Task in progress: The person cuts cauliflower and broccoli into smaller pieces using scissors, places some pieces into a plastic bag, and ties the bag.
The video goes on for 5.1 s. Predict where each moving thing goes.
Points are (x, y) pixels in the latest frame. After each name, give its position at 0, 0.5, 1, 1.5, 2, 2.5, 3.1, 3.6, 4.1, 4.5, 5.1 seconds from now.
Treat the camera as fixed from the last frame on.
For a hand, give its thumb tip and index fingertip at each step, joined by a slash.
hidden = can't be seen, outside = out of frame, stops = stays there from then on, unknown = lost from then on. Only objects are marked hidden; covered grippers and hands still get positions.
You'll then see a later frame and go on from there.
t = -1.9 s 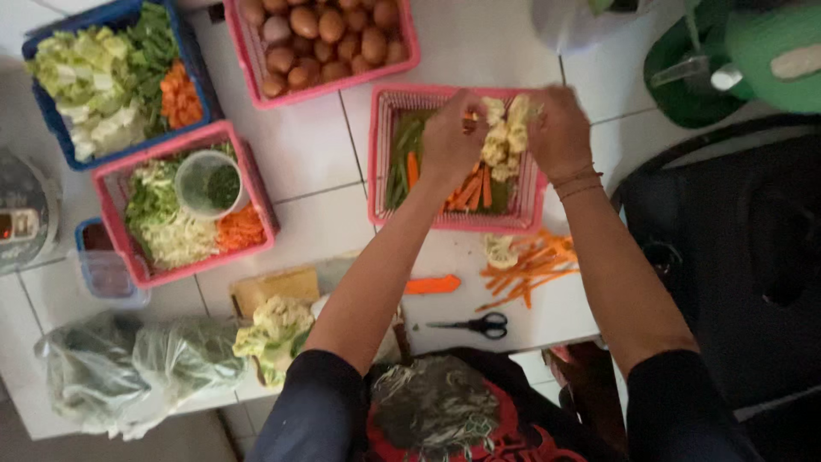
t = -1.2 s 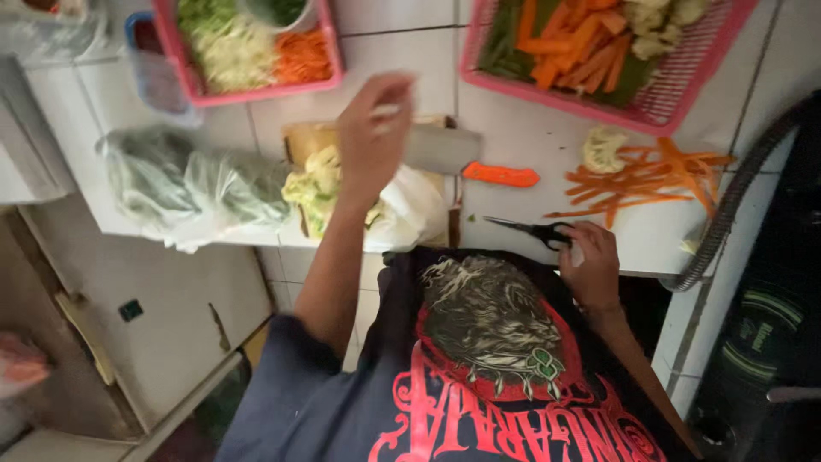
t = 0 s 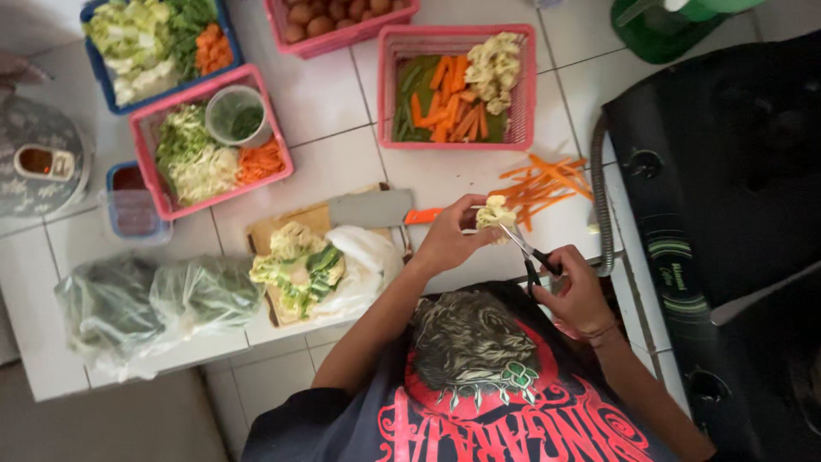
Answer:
black-handled scissors: (527, 252) (537, 249) (537, 256) (531, 260) (523, 271) (522, 272) (502, 269) (505, 240) stops
cauliflower floret: (494, 214) (505, 217) (495, 202) (498, 181) (495, 196) (487, 200) (459, 187) (470, 192) (503, 199) (529, 203) (564, 228)
small cauliflower piece: hidden hidden hidden hidden hidden hidden hidden hidden hidden (471, 199) (473, 82)
left hand: (498, 234)/(493, 208) (504, 231)/(500, 210) (495, 220)/(492, 198) (491, 202)/(475, 180) (488, 228)/(484, 186) (480, 232)/(480, 196) (459, 205)/(454, 178) (461, 201)/(459, 174) (498, 213)/(495, 187) (459, 188)/(478, 179) (480, 96)/(464, 79)
right hand: (536, 292)/(550, 272) (543, 282)/(560, 267) (536, 266)/(539, 274) (558, 288)/(535, 309) (536, 297)/(529, 317) (540, 294)/(540, 314) (518, 287)/(520, 301) (512, 235)/(523, 211) (509, 220)/(513, 198) (537, 209)/(531, 196) (574, 234)/(571, 223)

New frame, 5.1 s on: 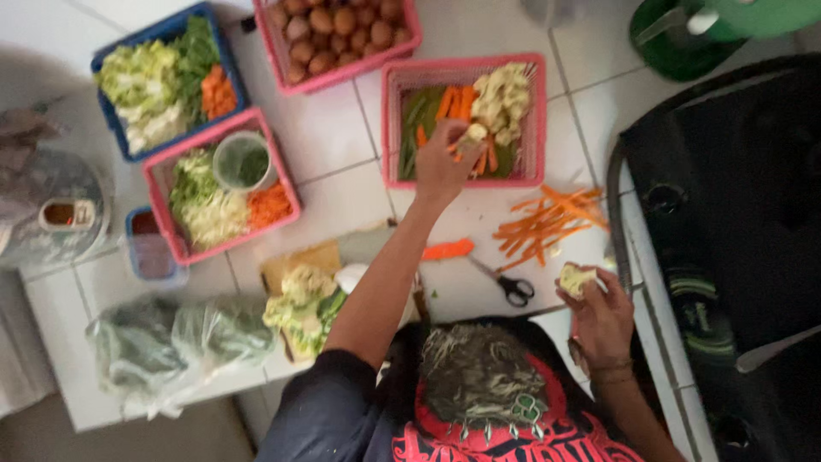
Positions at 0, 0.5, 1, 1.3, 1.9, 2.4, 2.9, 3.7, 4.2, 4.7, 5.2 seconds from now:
black-handled scissors: (503, 281) (503, 281) (503, 281) (510, 288) (565, 361) (556, 367) (551, 363) (508, 297) (506, 286) stops
cauliflower floret: (577, 278) (595, 258) (508, 264) (482, 275) (460, 296) (478, 300) (482, 296) (448, 257) (496, 249) (556, 86) hidden
left hand: (483, 147)/(466, 130) (508, 130)/(512, 94) (509, 280)/(512, 241) (483, 295)/(466, 263) (458, 310)/(441, 286) (471, 314)/(461, 301) (475, 309)/(468, 299) (442, 269)/(437, 247) (484, 256)/(488, 240) (477, 139)/(461, 131) (526, 143)/(517, 129)
right hand: (589, 282)/(585, 269) (604, 267)/(602, 252) (533, 282)/(541, 264) (521, 301)/(522, 287) (591, 405)/(568, 360) (575, 400)/(567, 389) (567, 395)/(557, 399) (516, 313)/(522, 299) (500, 260)/(503, 234) (544, 102)/(563, 85) (629, 187)/(641, 179)

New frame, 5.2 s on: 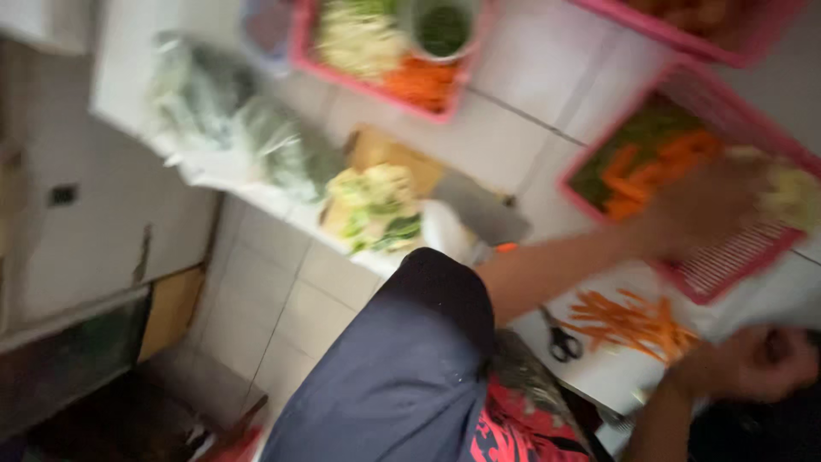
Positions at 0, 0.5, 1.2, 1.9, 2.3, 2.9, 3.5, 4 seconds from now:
cauliflower head with green stalks: (376, 208) (376, 208) (393, 191) (402, 223) (361, 209) (380, 213) (347, 167) hidden
white plastic bag: (446, 234) (380, 227) (391, 245) (339, 193) (250, 154) (339, 196) (282, 187) (150, 285)
left hand: (727, 201)/(730, 177) (347, 237)/(353, 229) (375, 177)/(361, 166) (363, 205)/(365, 200) (329, 185)/(327, 179) (349, 234)/(334, 195) (308, 150)/(315, 145) (318, 226)/(324, 203)
right hand: (766, 322)/(787, 326) (480, 276)/(487, 268) (431, 206)/(457, 197) (396, 236)/(415, 220) (355, 251)/(363, 217) (417, 248)/(430, 237) (433, 188)/(441, 188) (275, 234)/(277, 205)

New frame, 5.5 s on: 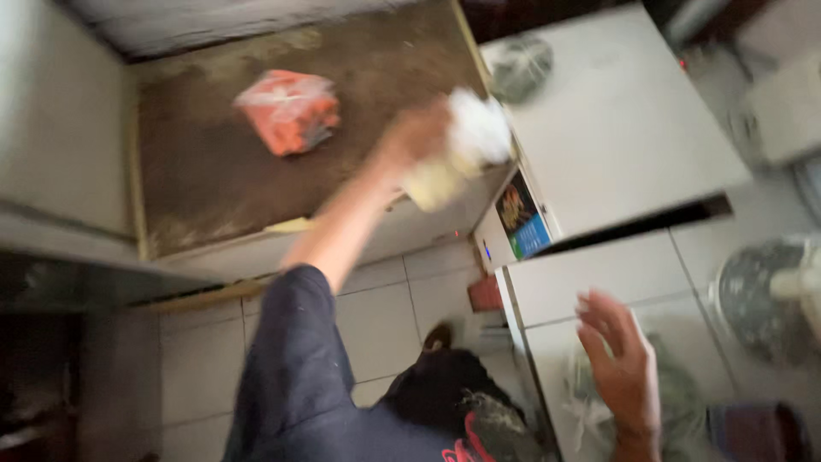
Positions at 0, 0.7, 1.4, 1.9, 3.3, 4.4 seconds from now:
white plastic bag: (464, 141) (487, 65) (539, 63) (539, 63) hidden hidden
clear bag of broccoli: (629, 391) (629, 391) (800, 365) (794, 371) outside outside
left hand: (447, 177)/(444, 155) (487, 96)/(481, 79) (695, 392)/(735, 375) (734, 387)/(769, 376) outside outside
right hand: (585, 334)/(593, 304) (704, 450)/(717, 447) (732, 413)/(746, 421) (758, 412)/(760, 418) outside outside

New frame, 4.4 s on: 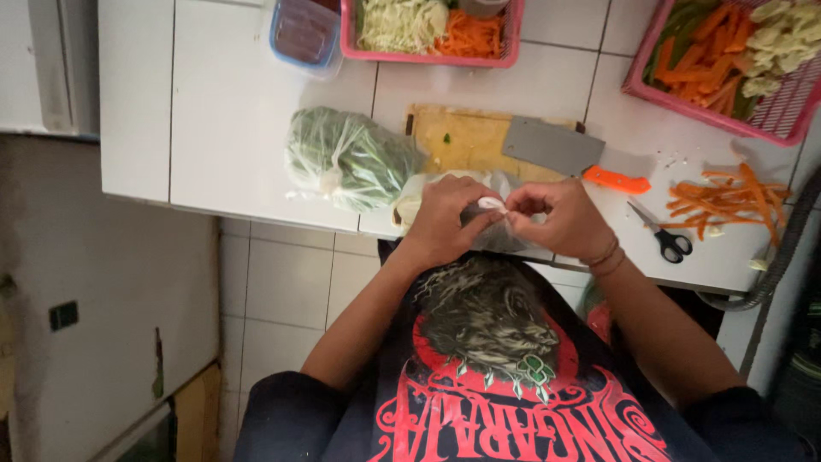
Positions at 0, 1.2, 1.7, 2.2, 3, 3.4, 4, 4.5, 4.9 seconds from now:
left hand: (499, 216)/(494, 204) (481, 229)/(468, 227) (481, 237)/(468, 232) (471, 243)/(464, 236) (467, 250)/(464, 244) (462, 247)/(459, 243) (464, 248)/(460, 243) (467, 251)/(459, 244) (458, 250)/(454, 242)
right hand: (510, 217)/(509, 210) (504, 223)/(504, 219) (495, 234)/(494, 229) (483, 243)/(485, 233) (485, 248)/(480, 243) (484, 250)/(481, 244) (480, 248)/(484, 241) (480, 248)/(481, 242) (480, 247)/(478, 247)

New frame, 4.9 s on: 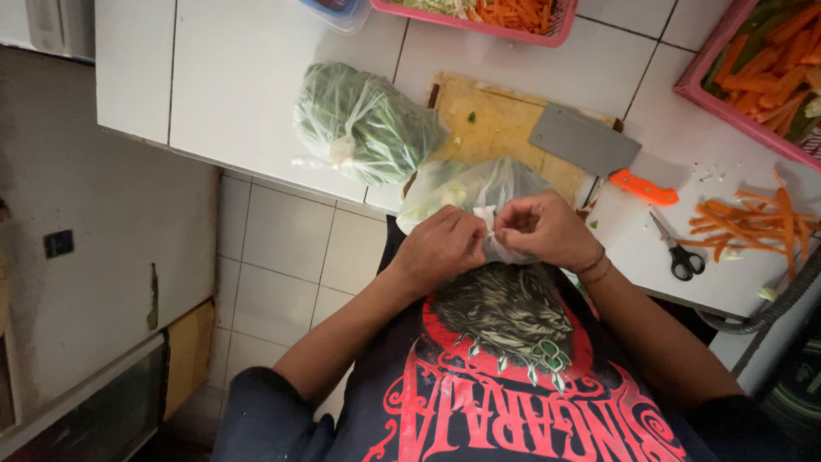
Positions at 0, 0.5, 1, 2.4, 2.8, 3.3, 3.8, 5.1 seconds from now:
left hand: (478, 239)/(476, 231) (483, 242)/(475, 240) (482, 241)/(477, 236) (476, 243)/(470, 238) (478, 242)/(467, 241) (469, 243)/(468, 239) (474, 252)/(471, 247) (482, 260)/(469, 242)

